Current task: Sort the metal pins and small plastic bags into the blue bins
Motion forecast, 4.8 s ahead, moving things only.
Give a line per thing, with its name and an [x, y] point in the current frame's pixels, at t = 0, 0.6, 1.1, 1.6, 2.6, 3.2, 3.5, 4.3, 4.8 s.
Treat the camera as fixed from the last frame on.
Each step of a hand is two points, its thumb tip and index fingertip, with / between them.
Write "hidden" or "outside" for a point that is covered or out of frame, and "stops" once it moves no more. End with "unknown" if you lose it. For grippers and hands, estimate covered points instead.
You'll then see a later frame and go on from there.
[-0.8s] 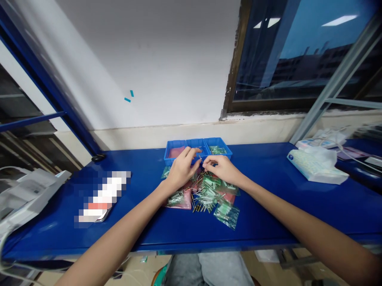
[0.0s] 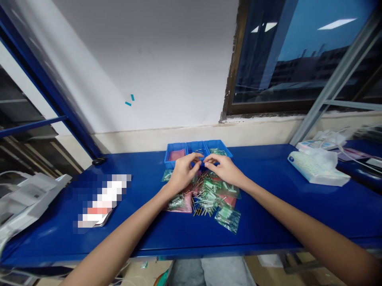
small green plastic bag of pins: hidden [191, 178] [191, 178] [191, 178] [192, 177] [190, 167] [195, 166] [204, 157] [200, 157]
thin metal pin: [203, 160] [200, 150] hidden hidden hidden hidden hidden hidden hidden
left hand: [200, 162]/[204, 159] [188, 157]/[189, 156] [189, 160]/[193, 160] [190, 160]/[193, 160] [195, 174]/[198, 173] [191, 157]/[192, 158] [194, 157]/[194, 156] [196, 165]/[202, 149] [195, 161]/[200, 152]
right hand: [205, 163]/[203, 164] [206, 150]/[203, 148] [212, 159]/[208, 158] [212, 159]/[207, 157] [204, 170]/[201, 174] [205, 172]/[190, 161] [205, 169]/[192, 161] [206, 157]/[205, 152] [205, 161]/[204, 156]

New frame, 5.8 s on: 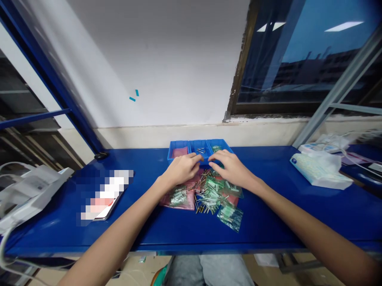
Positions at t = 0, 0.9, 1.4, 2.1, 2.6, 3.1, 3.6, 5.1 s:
left hand: [197, 162]/[202, 160] [201, 173]/[202, 175] [206, 166]/[205, 166] [205, 164]/[206, 160] [203, 164]/[206, 162] [208, 163]/[209, 161] [204, 163]/[207, 161] [194, 170]/[199, 173]
right hand: [212, 161]/[209, 163] [207, 171]/[205, 174] [208, 166]/[207, 169] [209, 166]/[208, 170] [208, 162]/[208, 167] [207, 165]/[206, 167] [206, 164]/[209, 171] [203, 173]/[201, 177]

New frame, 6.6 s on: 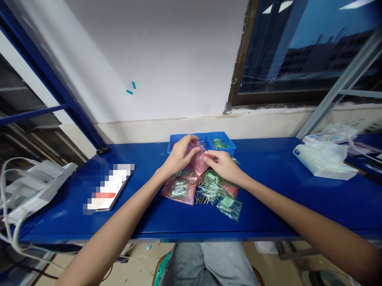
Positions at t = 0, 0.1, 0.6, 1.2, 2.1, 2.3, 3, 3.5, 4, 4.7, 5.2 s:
small pink plastic bag: [198, 159] [199, 155] [202, 149] [205, 146] [210, 151] [211, 148] [205, 145] [200, 135] [187, 128] [179, 143] [177, 145]
left hand: [198, 148]/[199, 142] [195, 146]/[197, 138] [191, 145]/[191, 138] [192, 152]/[203, 146] [202, 163]/[209, 146] [202, 160]/[211, 146] [186, 151]/[179, 155] [184, 148]/[180, 153] [177, 143]/[180, 143] [175, 141]/[174, 143] [172, 147]/[174, 148]
right hand: [203, 157]/[206, 165] [205, 155]/[207, 161] [206, 152]/[210, 142] [212, 148]/[215, 135] [208, 149]/[207, 148] [213, 144]/[207, 147] [213, 147]/[208, 145] [210, 138]/[205, 133] [194, 127]/[191, 121] [176, 137]/[173, 133] [182, 149]/[182, 148]

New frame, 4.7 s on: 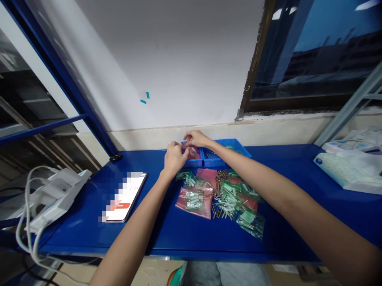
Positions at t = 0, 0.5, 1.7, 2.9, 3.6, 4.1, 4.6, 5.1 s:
small pink plastic bag: [191, 150] [190, 153] [199, 155] stops
left hand: [188, 149]/[185, 150] [184, 154]/[185, 155] [207, 159]/[209, 160] [218, 173]/[220, 172] [218, 172]/[219, 171] [219, 167]/[219, 171] [219, 167]/[222, 166] [221, 164]/[224, 160]
right hand: [188, 144]/[184, 140] [194, 156]/[194, 156] [232, 160]/[225, 158] [224, 173]/[221, 175] [227, 166]/[228, 171] [226, 164]/[225, 168] [224, 166]/[225, 169] [223, 168]/[221, 171]

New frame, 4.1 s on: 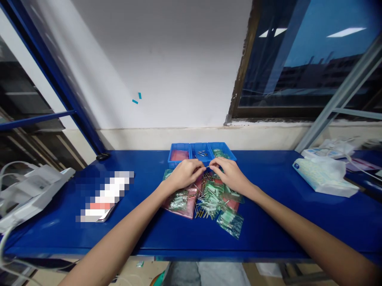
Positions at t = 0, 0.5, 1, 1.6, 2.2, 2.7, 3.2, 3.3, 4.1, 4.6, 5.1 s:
thin metal pin: [208, 167] [207, 168] [206, 167] [208, 168] [208, 166] [207, 165] [201, 152] [203, 154] hidden hidden hidden
left hand: [204, 169]/[205, 172] [205, 169]/[208, 168] [206, 166]/[210, 162] [207, 171]/[208, 169] [206, 169]/[211, 167] [206, 168]/[210, 167] [196, 158]/[198, 155] [195, 160]/[198, 159] [200, 175]/[205, 177] [206, 177]/[205, 178] [204, 165]/[200, 170]
right hand: [211, 166]/[210, 170] [209, 168]/[210, 170] [208, 170]/[207, 172] [211, 168]/[210, 172] [211, 168]/[209, 172] [211, 168]/[207, 168] [209, 154]/[207, 154] [210, 156]/[208, 155] [211, 173]/[209, 176] [211, 173]/[208, 176] [209, 174]/[205, 174]

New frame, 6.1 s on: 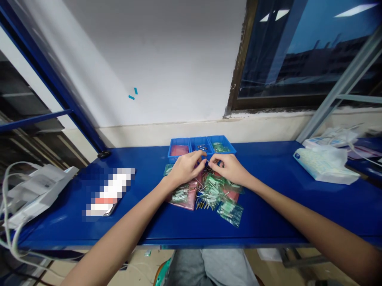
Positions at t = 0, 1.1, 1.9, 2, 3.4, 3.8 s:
left hand: [205, 161]/[208, 157] [207, 162]/[206, 162] [206, 162]/[208, 162] [205, 163]/[207, 163] [193, 155]/[195, 155] [192, 154]/[195, 155]
right hand: [210, 163]/[211, 168] [207, 165]/[209, 165] [211, 162]/[209, 167] [210, 163]/[208, 168] [212, 146]/[211, 149] [214, 155]/[211, 153]

